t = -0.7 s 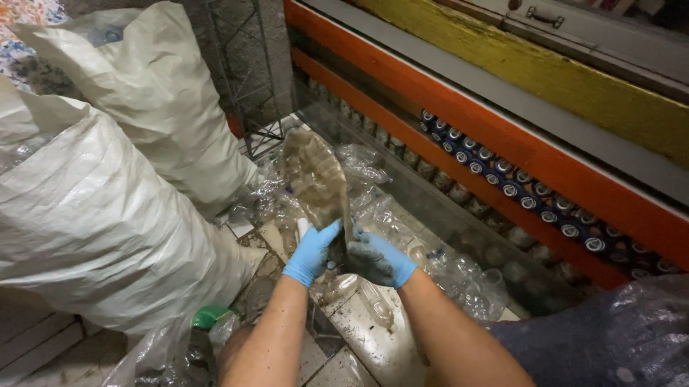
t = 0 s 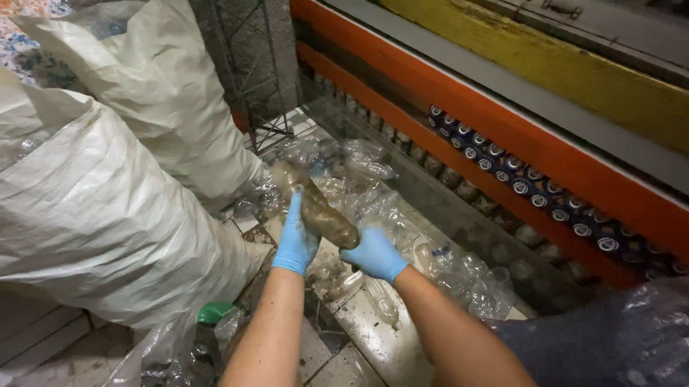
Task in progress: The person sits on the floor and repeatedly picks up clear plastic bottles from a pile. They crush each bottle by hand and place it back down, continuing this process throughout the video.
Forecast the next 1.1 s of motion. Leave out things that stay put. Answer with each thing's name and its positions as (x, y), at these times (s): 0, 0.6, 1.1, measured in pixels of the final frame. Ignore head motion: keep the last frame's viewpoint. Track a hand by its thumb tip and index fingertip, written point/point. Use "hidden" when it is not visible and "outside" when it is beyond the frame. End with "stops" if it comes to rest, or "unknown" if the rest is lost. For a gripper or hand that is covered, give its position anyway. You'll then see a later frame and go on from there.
dirty brownish flattened plastic bottle: (314, 209) (315, 220) (304, 237)
left hand: (299, 185)/(313, 184) (305, 183)/(306, 194) (273, 184)/(280, 192)
right hand: (337, 253)/(348, 253) (324, 269)/(334, 261) (329, 281)/(331, 274)

